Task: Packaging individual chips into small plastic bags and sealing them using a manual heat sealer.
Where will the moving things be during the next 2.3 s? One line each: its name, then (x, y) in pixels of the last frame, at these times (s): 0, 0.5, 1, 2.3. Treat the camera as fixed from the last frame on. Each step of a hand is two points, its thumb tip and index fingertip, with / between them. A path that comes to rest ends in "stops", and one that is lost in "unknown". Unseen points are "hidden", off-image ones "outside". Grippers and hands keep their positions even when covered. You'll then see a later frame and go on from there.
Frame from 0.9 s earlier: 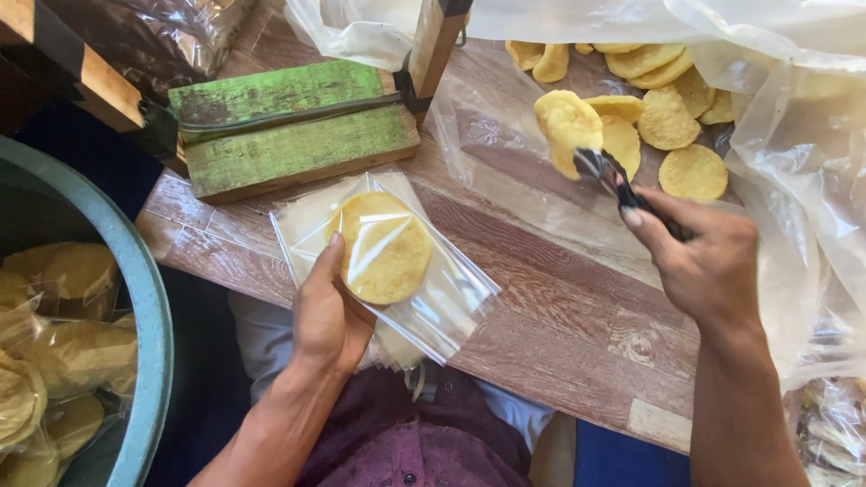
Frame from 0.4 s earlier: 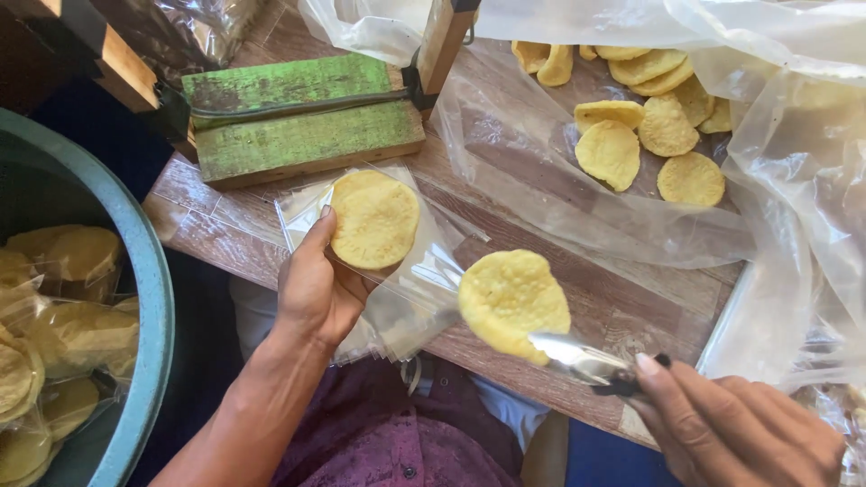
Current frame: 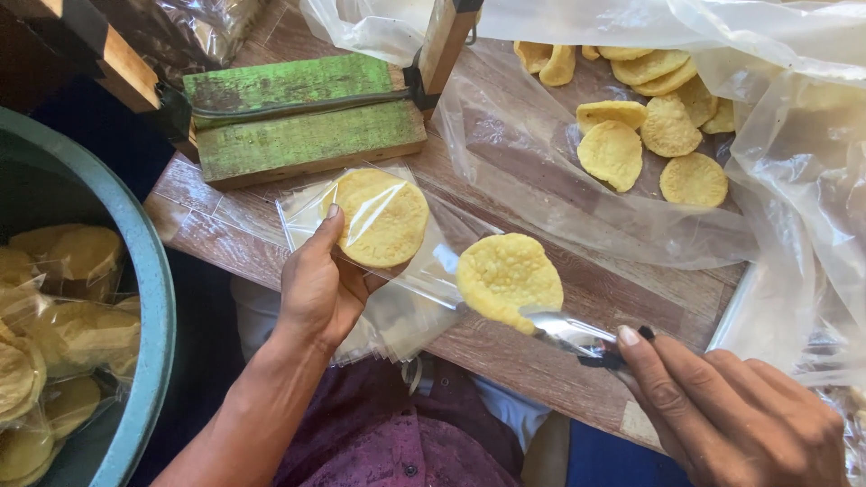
metal tongs with black handle: (595, 344) (565, 341) (540, 321) (595, 252)
small clear plastic bag with chips: (399, 237) (427, 246) (442, 246) (455, 264)
round yellow chip: (509, 280) (498, 284) (487, 275) (481, 280)
left hand: (338, 211)/(360, 198) (367, 219)/(395, 215) (396, 231)/(424, 227) (416, 248)/(455, 256)
right hand: (642, 355)/(631, 332) (617, 356)/(600, 335) (582, 337)/(569, 317) (576, 270)/(606, 228)

